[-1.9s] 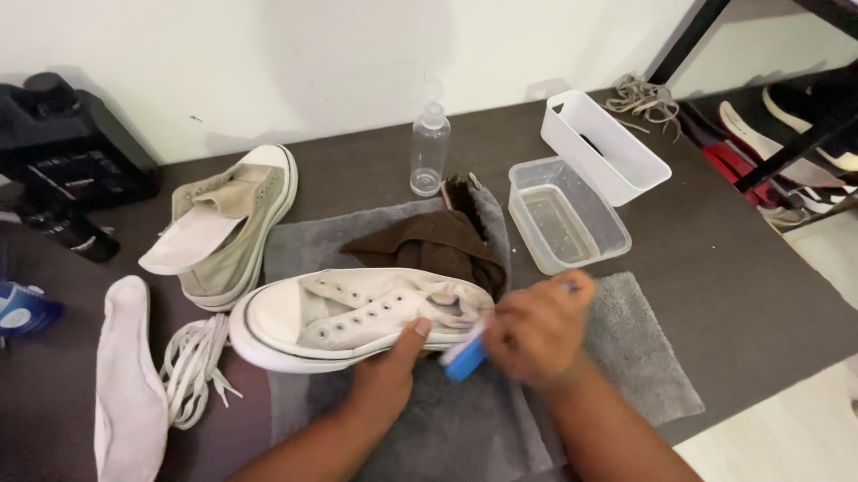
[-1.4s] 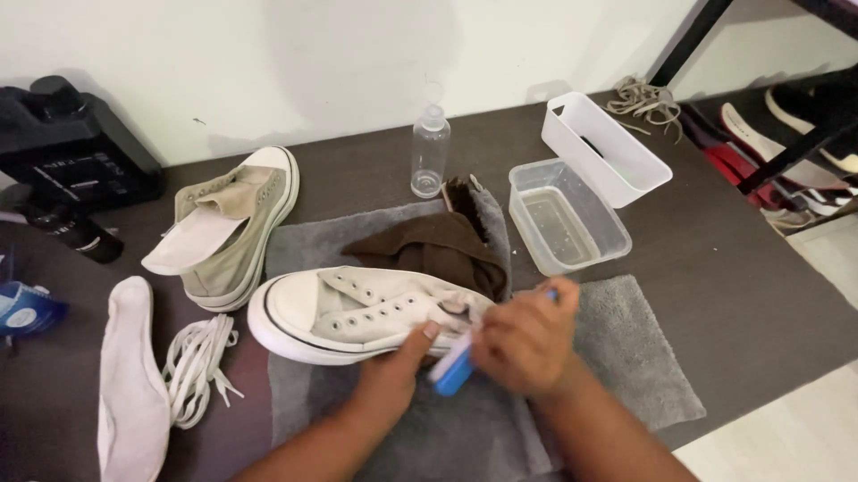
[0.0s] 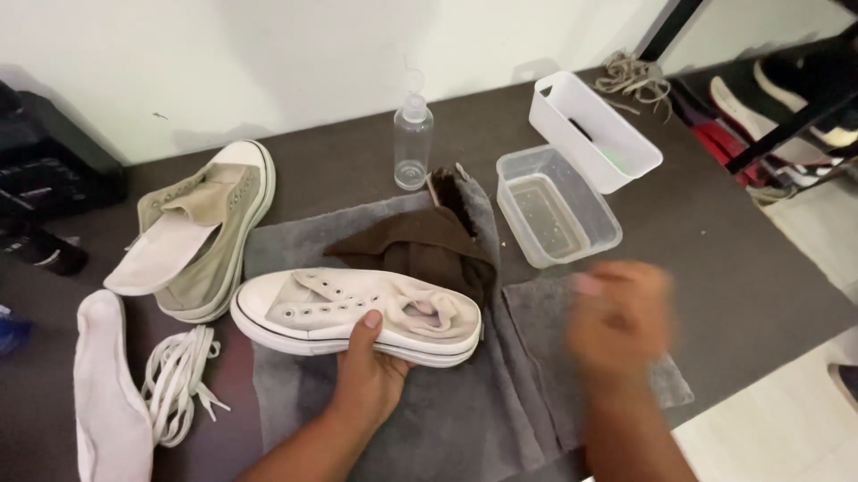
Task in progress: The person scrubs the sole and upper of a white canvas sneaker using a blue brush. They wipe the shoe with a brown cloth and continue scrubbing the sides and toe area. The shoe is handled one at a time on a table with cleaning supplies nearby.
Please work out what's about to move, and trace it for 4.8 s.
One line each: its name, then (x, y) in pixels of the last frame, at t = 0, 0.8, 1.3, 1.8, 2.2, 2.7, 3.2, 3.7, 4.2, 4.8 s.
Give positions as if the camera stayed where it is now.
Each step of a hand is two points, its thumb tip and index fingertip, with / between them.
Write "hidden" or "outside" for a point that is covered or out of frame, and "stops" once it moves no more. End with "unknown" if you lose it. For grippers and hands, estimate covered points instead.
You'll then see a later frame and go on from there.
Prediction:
blue scrub brush with white bristles: hidden hidden outside (654, 345) (493, 242) (440, 362) (430, 400) (485, 342) (421, 400) (410, 404)
left hand: (376, 313)/(382, 281) (364, 305)/(391, 279) (358, 301)/(393, 278) (321, 300)/(379, 273) (302, 289)/(389, 280) (326, 291)/(398, 276) (327, 301)/(404, 285) (333, 296)/(383, 283) (316, 294)/(382, 266) (308, 290)/(374, 260)
right hand: (621, 299)/(595, 291) outside outside (627, 396)/(639, 361) (504, 278)/(504, 284) (452, 346)/(465, 334) (459, 356)/(459, 354) (504, 315)/(505, 315) (437, 400)/(466, 376) (411, 431)/(444, 384)

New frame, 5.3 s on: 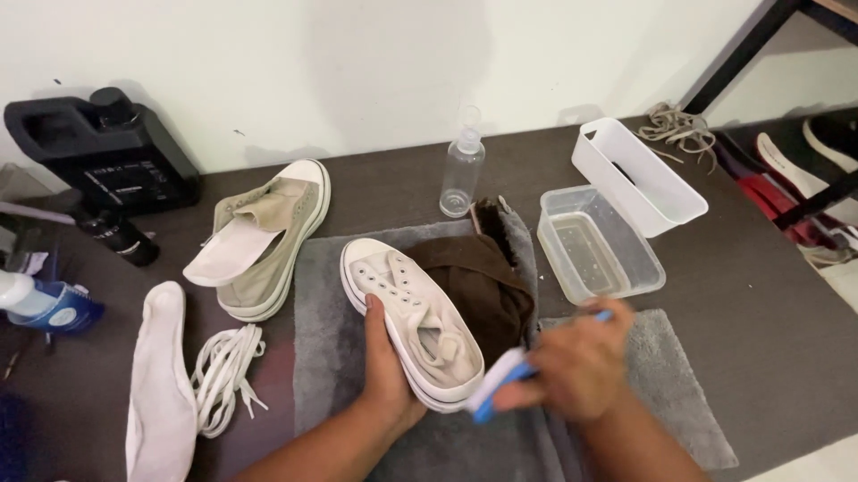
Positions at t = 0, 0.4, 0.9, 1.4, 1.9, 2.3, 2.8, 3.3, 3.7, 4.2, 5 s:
white canvas sneaker: (412, 324) (411, 324) (413, 322) (415, 324) (415, 317) (415, 318) (416, 314) (405, 308) (416, 301) (422, 292) (413, 291)
blue scrub brush with white bristles: (508, 376) (512, 366) (457, 429) (513, 366) (448, 427) (469, 411) (480, 402) (492, 390) (491, 383) (497, 365) (470, 388)
left hand: (370, 300)/(429, 279) (366, 303)/(419, 279) (370, 299)/(425, 279) (372, 298)/(424, 280) (373, 298)/(427, 275) (375, 298)/(428, 276) (385, 296)/(428, 290) (396, 299)/(439, 289) (410, 294)/(412, 286) (422, 287)/(427, 302) (413, 289)/(438, 296)
right hand: (485, 416)/(527, 366) (489, 404)/(527, 356) (457, 464)/(500, 402) (493, 413)/(524, 360) (443, 464)/(474, 401) (452, 441)/(494, 397) (460, 427)/(510, 401) (477, 405)/(517, 377) (481, 393)/(517, 360) (496, 373)/(520, 355) (463, 397)/(502, 370)

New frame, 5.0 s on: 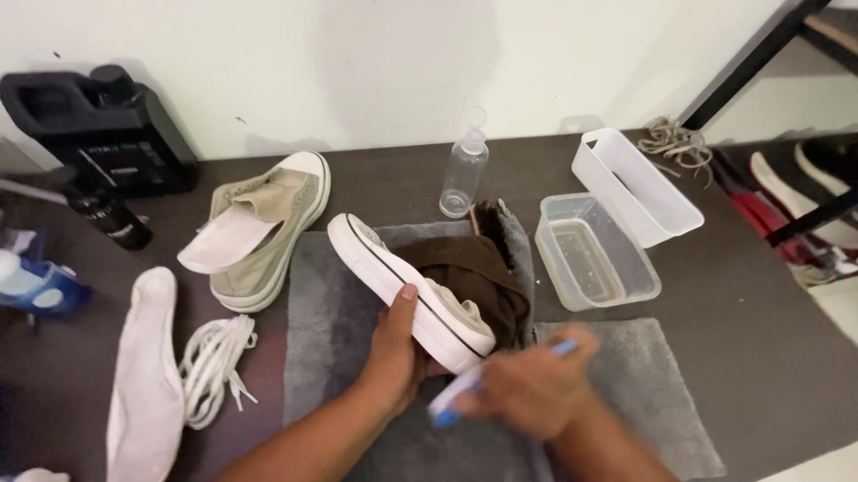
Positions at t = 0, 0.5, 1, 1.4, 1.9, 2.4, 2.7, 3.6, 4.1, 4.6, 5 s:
white canvas sneaker: (410, 293) (413, 293) (407, 296) (421, 294) (427, 291) (422, 293) (419, 290) (422, 286) (418, 297) stops
blue scrub brush with white bristles: (465, 392) (475, 382) (482, 388) (492, 378) (489, 378) (491, 380) (479, 388) (458, 405) (521, 352) (457, 398) (479, 391)
left hand: (410, 291)/(435, 299) (430, 297)/(436, 301) (432, 305)/(421, 297) (439, 300)/(428, 307) (448, 302)/(429, 307) (444, 302)/(431, 305) (447, 307)/(426, 307) (452, 309)/(428, 307) (441, 302)/(435, 299) (435, 301)/(441, 301) (431, 298)/(441, 302)
right hand: (458, 401)/(498, 375) (463, 382)/(500, 369) (485, 379)/(514, 368) (509, 343)/(525, 348) (494, 343)/(517, 359) (507, 340)/(520, 355) (500, 346)/(517, 341) (481, 372)/(496, 379) (532, 331)/(547, 347) (485, 381)/(493, 382) (505, 373)/(511, 380)

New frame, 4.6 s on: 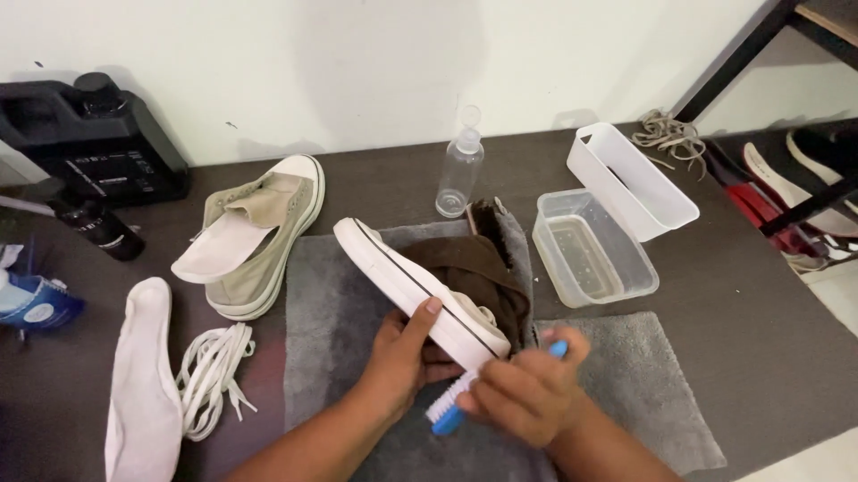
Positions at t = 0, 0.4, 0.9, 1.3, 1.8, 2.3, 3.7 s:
white canvas sneaker: (421, 295) (420, 296) (419, 298) (428, 311) (440, 323) (432, 319) (366, 281)
blue scrub brush with white bristles: (459, 400) (480, 392) (503, 374) (484, 412) (533, 377) (495, 422) (613, 441)
left hand: (433, 302)/(439, 302) (430, 300)/(439, 303) (417, 297)/(446, 300) (411, 305)/(455, 293) (411, 314)/(452, 292) (399, 313)/(448, 294) (351, 280)/(384, 255)
right hand: (487, 382)/(494, 383) (506, 373)/(512, 380) (524, 369)/(522, 375) (516, 414)/(517, 401) (562, 368)/(546, 364) (526, 429)/(518, 404) (621, 385)/(619, 394)

